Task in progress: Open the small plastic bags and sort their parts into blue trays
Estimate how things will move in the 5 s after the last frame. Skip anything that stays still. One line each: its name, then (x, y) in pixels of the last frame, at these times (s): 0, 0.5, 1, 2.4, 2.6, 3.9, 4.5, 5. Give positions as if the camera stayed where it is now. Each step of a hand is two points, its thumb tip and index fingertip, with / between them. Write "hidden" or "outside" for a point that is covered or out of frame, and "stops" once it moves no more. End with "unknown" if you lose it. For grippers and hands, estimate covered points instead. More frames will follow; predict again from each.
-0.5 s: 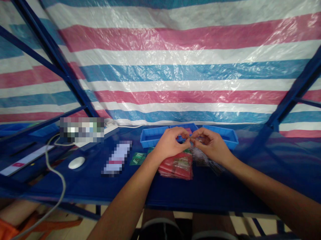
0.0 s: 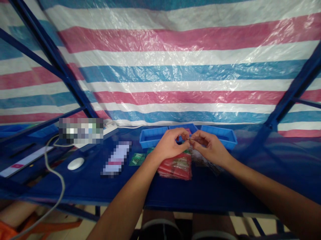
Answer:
left hand: (188, 143)/(189, 141) (190, 143)/(191, 146) (191, 146)/(193, 148) (191, 137)/(195, 133) (189, 135)/(195, 132) (191, 137)/(192, 136) (196, 143)/(195, 128) (191, 135)/(191, 135)
right hand: (191, 143)/(191, 142) (193, 143)/(191, 139) (195, 144)/(194, 141) (195, 135)/(195, 129) (195, 134)/(195, 132) (194, 136)/(194, 132) (197, 132)/(198, 130) (195, 136)/(192, 132)

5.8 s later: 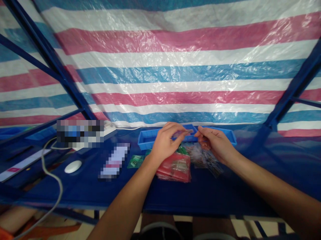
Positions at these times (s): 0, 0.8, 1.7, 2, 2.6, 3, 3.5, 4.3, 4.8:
small clear plastic bag: (191, 133) (170, 127) hidden hidden hidden hidden hidden hidden hidden
small clear plastic bag: hidden hidden hidden hidden hidden (191, 148) (189, 140) (191, 139) (191, 137)
left hand: (187, 134)/(187, 132) (171, 128)/(167, 118) (174, 140)/(178, 139) (174, 141)/(178, 140) (179, 135)/(178, 135) (180, 132)/(180, 134) (183, 135)/(185, 136) (188, 143)/(192, 134) (187, 143)/(192, 132)
right hand: (199, 127)/(196, 137) (199, 133)/(196, 125) (206, 140)/(204, 140) (207, 140)/(204, 139) (191, 157)/(183, 149) (191, 149)/(186, 148) (193, 140)/(191, 138) (192, 143)/(192, 139) (191, 141)/(191, 136)

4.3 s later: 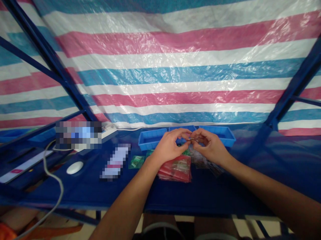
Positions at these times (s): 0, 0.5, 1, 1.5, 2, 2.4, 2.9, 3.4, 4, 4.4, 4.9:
small clear plastic bag: (191, 139) (191, 137) (189, 138) (189, 139) (190, 139) (190, 138) (191, 135) (188, 137) (192, 137) (190, 137) (217, 129)
left hand: (189, 143)/(192, 135) (187, 143)/(192, 132) (185, 142)/(190, 131) (189, 137)/(187, 129) (188, 139)/(192, 138) (189, 137)/(192, 136) (187, 136)/(190, 135) (188, 133)/(190, 134) (188, 140)/(195, 137) (188, 137)/(190, 135) (181, 134)/(182, 124)
right hand: (192, 143)/(192, 139) (191, 141)/(191, 136) (190, 142)/(189, 135) (191, 140)/(190, 135) (193, 136)/(195, 133) (193, 137)/(194, 134) (196, 133)/(195, 131) (192, 142)/(190, 140) (195, 135)/(195, 130) (192, 140)/(188, 137) (216, 130)/(214, 127)

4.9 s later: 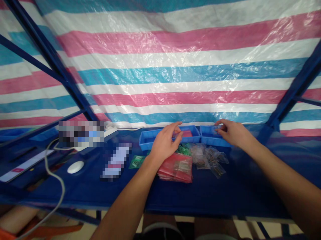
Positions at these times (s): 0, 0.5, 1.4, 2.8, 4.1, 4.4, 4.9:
left hand: (182, 134)/(183, 124) (181, 133)/(182, 125) (193, 145)/(193, 131) (190, 139)/(191, 132) (191, 141)/(195, 137) (190, 136)/(190, 135) (191, 141)/(198, 136)
right hand: (217, 130)/(215, 127) (192, 154)/(188, 149) (195, 139)/(193, 135) (193, 140)/(194, 136) (194, 137)/(193, 136) (198, 131)/(192, 136) (197, 135)/(196, 129)

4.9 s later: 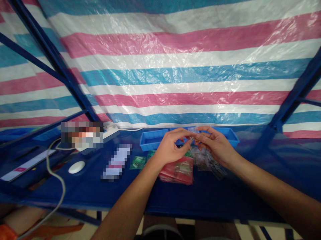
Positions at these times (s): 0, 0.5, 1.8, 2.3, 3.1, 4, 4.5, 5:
small clear plastic bag: hidden hidden (195, 152) (193, 142) (193, 140) (192, 137) hidden hidden
left hand: (192, 142)/(199, 137) (192, 139)/(192, 136) (184, 139)/(184, 138) (194, 146)/(195, 139) (193, 142)/(190, 130) (192, 140)/(191, 130) (185, 138)/(187, 130) (185, 138)/(187, 130)
right hand: (198, 136)/(197, 130) (197, 134)/(194, 139) (197, 156)/(192, 155) (195, 144)/(194, 139) (193, 144)/(194, 137) (195, 140)/(194, 137) (211, 134)/(211, 133) (204, 165)/(195, 154)

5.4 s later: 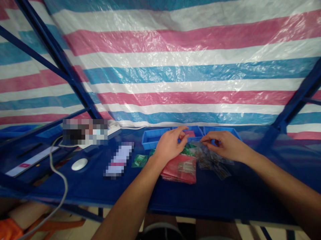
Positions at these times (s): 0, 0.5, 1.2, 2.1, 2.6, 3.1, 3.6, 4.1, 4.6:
small clear plastic bag: (200, 143) (196, 141) (196, 138) (196, 136) (197, 137) (196, 136) (195, 137) stops
left hand: (189, 137)/(191, 130) (195, 140)/(196, 140) (195, 141)/(197, 137) (194, 141)/(197, 133) (195, 144)/(199, 133) (195, 143)/(198, 133) stops
right hand: (206, 145)/(201, 145) (197, 142)/(195, 141) (197, 140)/(198, 137) (198, 141)/(197, 134) stops

